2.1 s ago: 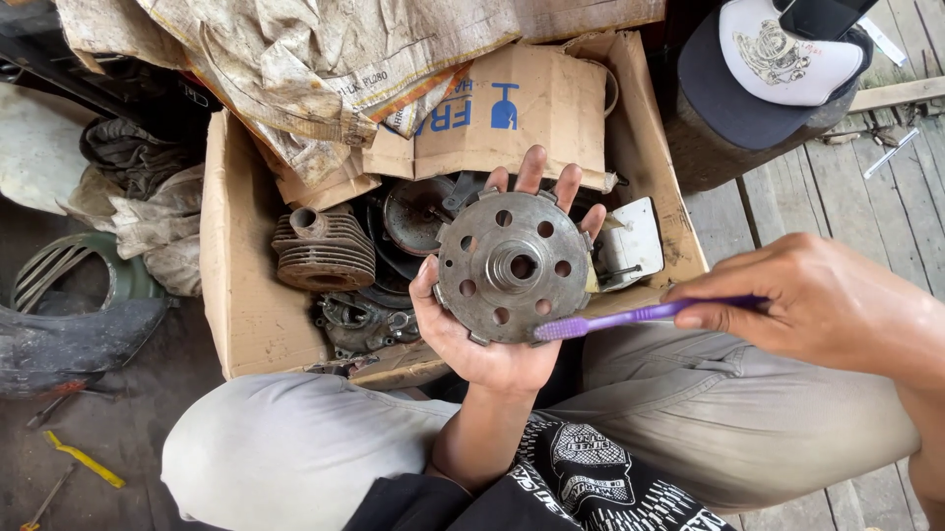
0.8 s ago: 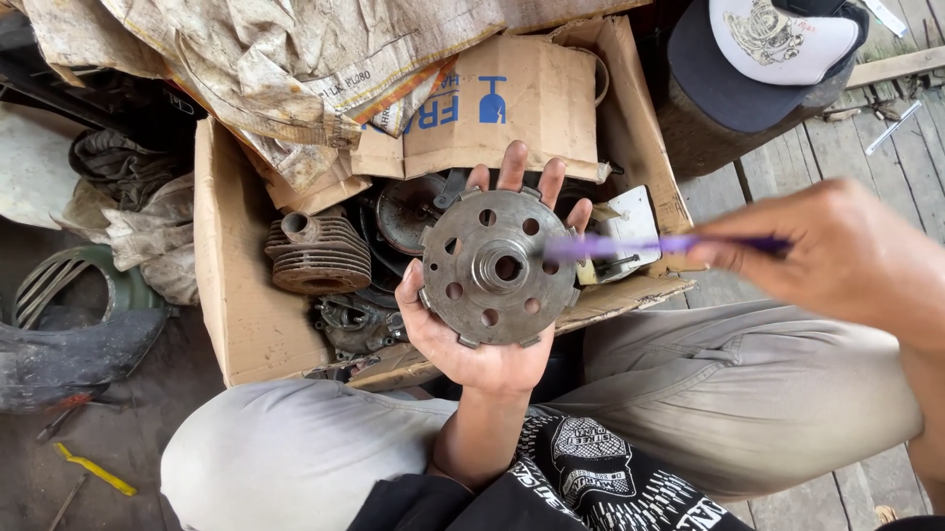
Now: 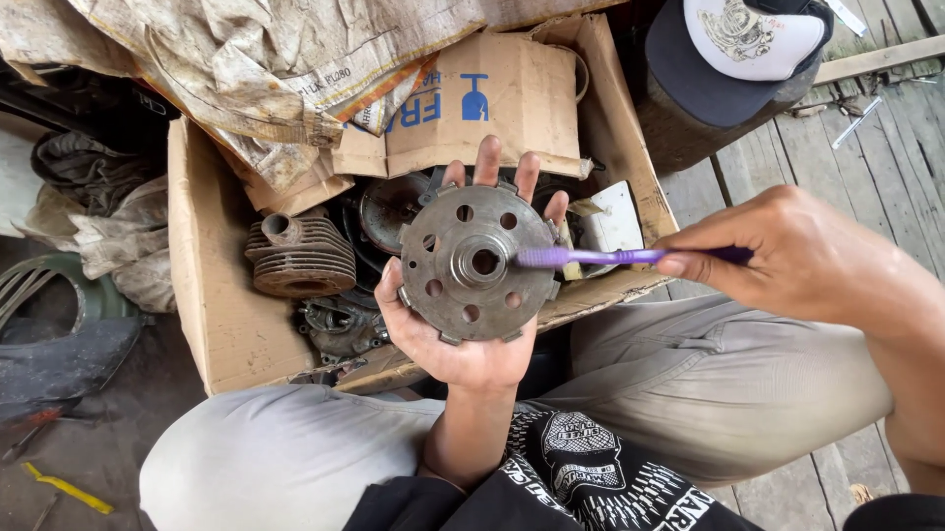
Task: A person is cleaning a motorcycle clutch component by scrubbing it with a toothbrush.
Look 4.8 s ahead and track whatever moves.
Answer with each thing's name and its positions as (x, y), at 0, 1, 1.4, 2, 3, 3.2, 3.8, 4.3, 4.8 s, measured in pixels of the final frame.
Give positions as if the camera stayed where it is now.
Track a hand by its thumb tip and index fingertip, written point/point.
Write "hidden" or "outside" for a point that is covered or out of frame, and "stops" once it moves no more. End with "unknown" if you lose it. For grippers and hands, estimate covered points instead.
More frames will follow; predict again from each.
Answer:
purple toothbrush: (635, 257) (644, 239) (641, 243) (631, 242) (623, 278) (629, 261) (628, 244) (635, 235) (619, 292)
right hand: (665, 277)/(650, 254) (677, 252)/(665, 242) (680, 256)/(668, 245) (673, 255)/(654, 245) (665, 286)/(639, 265) (669, 268)/(653, 261) (674, 258)/(658, 260) (680, 246)/(663, 242) (660, 303)/(637, 284)

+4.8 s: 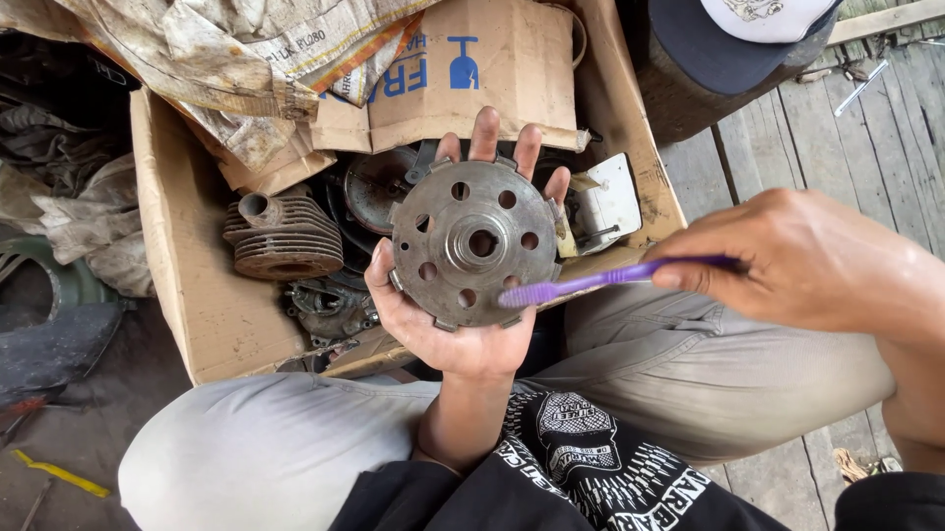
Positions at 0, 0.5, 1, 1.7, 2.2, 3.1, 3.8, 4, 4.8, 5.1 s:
round metal clutch plate: (474, 243) (474, 243) (472, 245) (470, 245) (470, 245) (471, 244) (462, 251) (460, 257) (459, 273) (488, 259)
purple toothbrush: (620, 274) (633, 220) (643, 207) (635, 220) (642, 213) (638, 211) (622, 241) (628, 212) (623, 268) (638, 261)
left hand: (383, 242)/(452, 140) (381, 241)/(450, 140) (380, 245)/(445, 145) (376, 246)/(444, 145) (378, 247)/(443, 146) (377, 243)/(444, 144) (364, 254)/(434, 146) (362, 260)/(429, 148) (358, 277)/(425, 166) (395, 256)/(467, 156)
right hand: (664, 287)/(639, 266) (678, 239)/(664, 236) (688, 218)/(669, 216) (679, 236)/(670, 243) (684, 231)/(686, 234) (682, 228)/(689, 236) (664, 257)/(656, 257) (671, 233)/(682, 238) (678, 291)/(670, 285) (691, 287)/(699, 293)

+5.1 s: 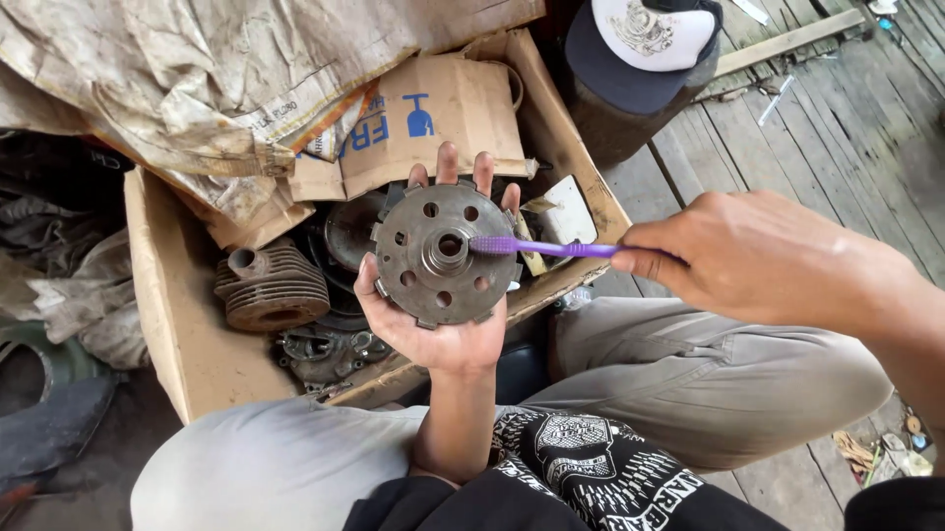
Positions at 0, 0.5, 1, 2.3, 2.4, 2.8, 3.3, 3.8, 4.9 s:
round metal clutch plate: (446, 254) (487, 213) (514, 208) (479, 198) (481, 197) (475, 197) (474, 200) (469, 198) (448, 199)
purple toothbrush: (579, 249) (620, 250) (616, 228) (599, 254) (613, 207) (605, 247) (610, 207) (612, 208) (608, 226)
left hand: (368, 259)/(418, 173) (405, 205)/(470, 124) (436, 192)/(507, 126) (403, 177)/(477, 119) (405, 175)/(477, 118) (399, 177)/(470, 118) (395, 181)/(469, 120) (390, 179)/(463, 118) (365, 190)/(430, 117)
right hand: (623, 261)/(635, 269) (660, 264)/(676, 278) (657, 225)/(670, 228) (636, 257)/(646, 266) (649, 214)/(653, 226) (640, 253)/(655, 267) (648, 212)/(657, 223) (654, 216)/(654, 223) (646, 232)/(647, 240)

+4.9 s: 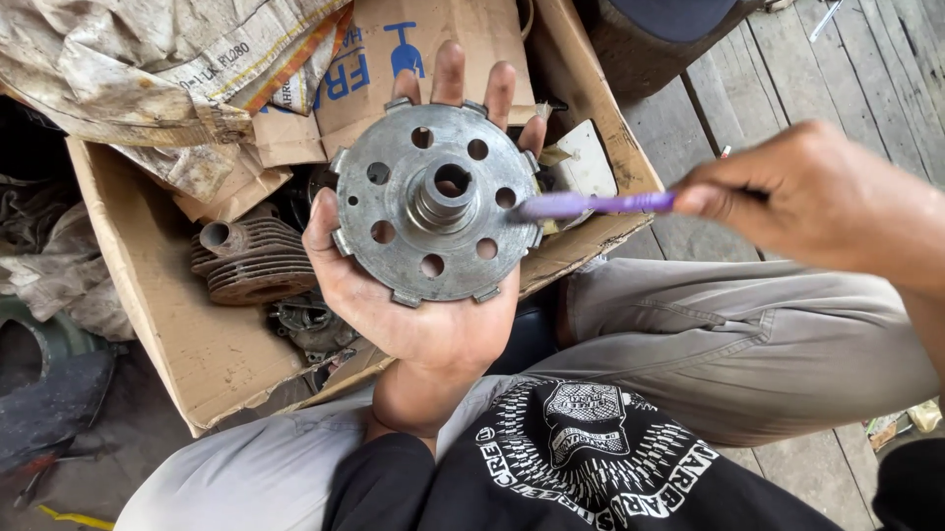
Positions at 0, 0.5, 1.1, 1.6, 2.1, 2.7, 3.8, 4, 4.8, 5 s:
round metal clutch plate: (437, 202) (439, 198) (446, 200) (443, 201) (442, 199) (430, 199) (409, 208) (419, 209) (411, 207) (406, 207)
purple toothbrush: (639, 202) (645, 220) (650, 200) (648, 193) (653, 191) (653, 218) (681, 203) (674, 202) (683, 175) (672, 214)
left hand: (323, 198)/(406, 87) (323, 194)/(409, 82) (332, 196)/(417, 86) (328, 201)/(410, 88) (329, 196)/(409, 86) (320, 206)/(390, 86) (303, 236)/(347, 86) (313, 241)/(364, 87) (301, 235)/(347, 91) (301, 241)/(340, 90)
right hand: (687, 213)/(686, 219) (696, 222)/(683, 222) (695, 211)/(687, 210) (699, 207)/(691, 208) (701, 206)/(695, 204) (704, 223)/(697, 222) (717, 207)/(700, 197) (704, 204)/(695, 197) (708, 179)/(702, 175) (714, 218)/(688, 206)

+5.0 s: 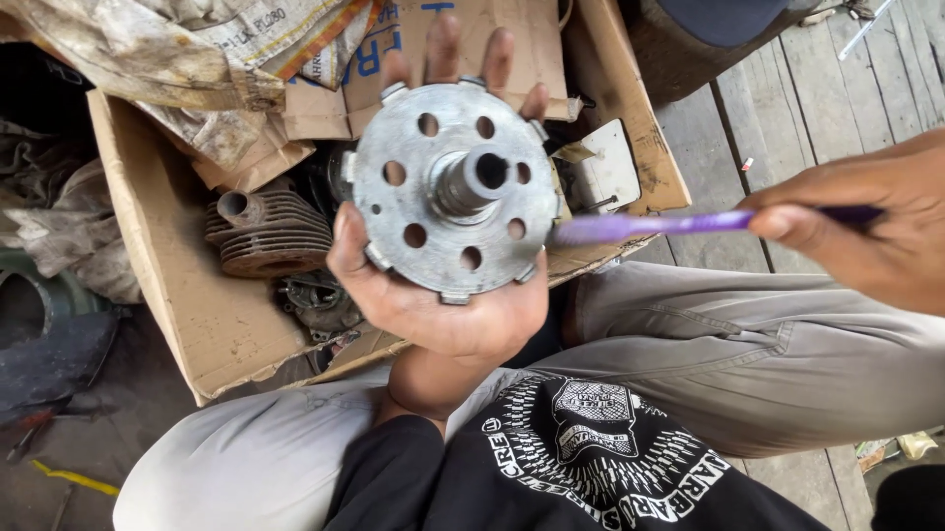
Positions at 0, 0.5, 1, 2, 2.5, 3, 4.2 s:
round metal clutch plate: (455, 189) (493, 195) (522, 192) (486, 196) (501, 198) (488, 201) (494, 192)
purple toothbrush: (715, 221) (691, 233) (661, 258) (696, 200) (682, 219) (660, 230) (667, 242)
left hand: (349, 214)/(398, 61) (395, 213)/(454, 68) (438, 211)/(494, 68) (385, 219)/(440, 70) (400, 220)/(453, 76) (385, 223)/(441, 74) (385, 209)/(455, 67)
right hand: (760, 229)/(732, 215) (722, 231)/(706, 219) (695, 253)/(674, 240) (727, 191)/(716, 182) (715, 220)/(705, 203) (705, 240)/(695, 234) (719, 241)/(710, 251)

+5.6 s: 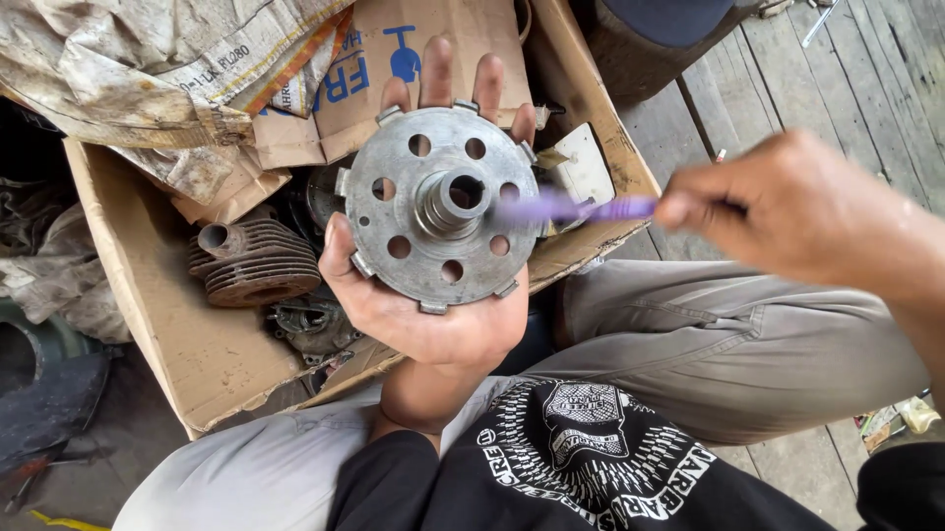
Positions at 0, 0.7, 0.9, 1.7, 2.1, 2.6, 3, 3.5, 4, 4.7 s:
round metal clutch plate: (440, 207) (436, 202) (437, 204) (435, 206) (430, 205) (431, 207) (432, 208) (435, 201) (445, 205) (570, 231)
purple toothbrush: (617, 209) (612, 240) (620, 207) (642, 166) (614, 237) (625, 168) (613, 229) (622, 215) (628, 188) (679, 162)
left hand: (337, 219)/(398, 86) (328, 218)/(385, 86) (330, 220)/(393, 93) (328, 222)/(390, 84) (322, 218)/(384, 85) (325, 223)/(387, 89) (326, 218)/(387, 85) (327, 210)/(390, 82) (340, 221)/(394, 84) (489, 182)/(621, 98)
right hand: (670, 220)/(676, 238) (658, 249)/(679, 258) (668, 223)/(687, 241) (686, 179)/(699, 194) (658, 249)/(667, 265) (666, 183)/(675, 196) (661, 242)/(676, 260) (671, 225)/(682, 241) (670, 196)/(679, 207) (712, 165)/(719, 175)

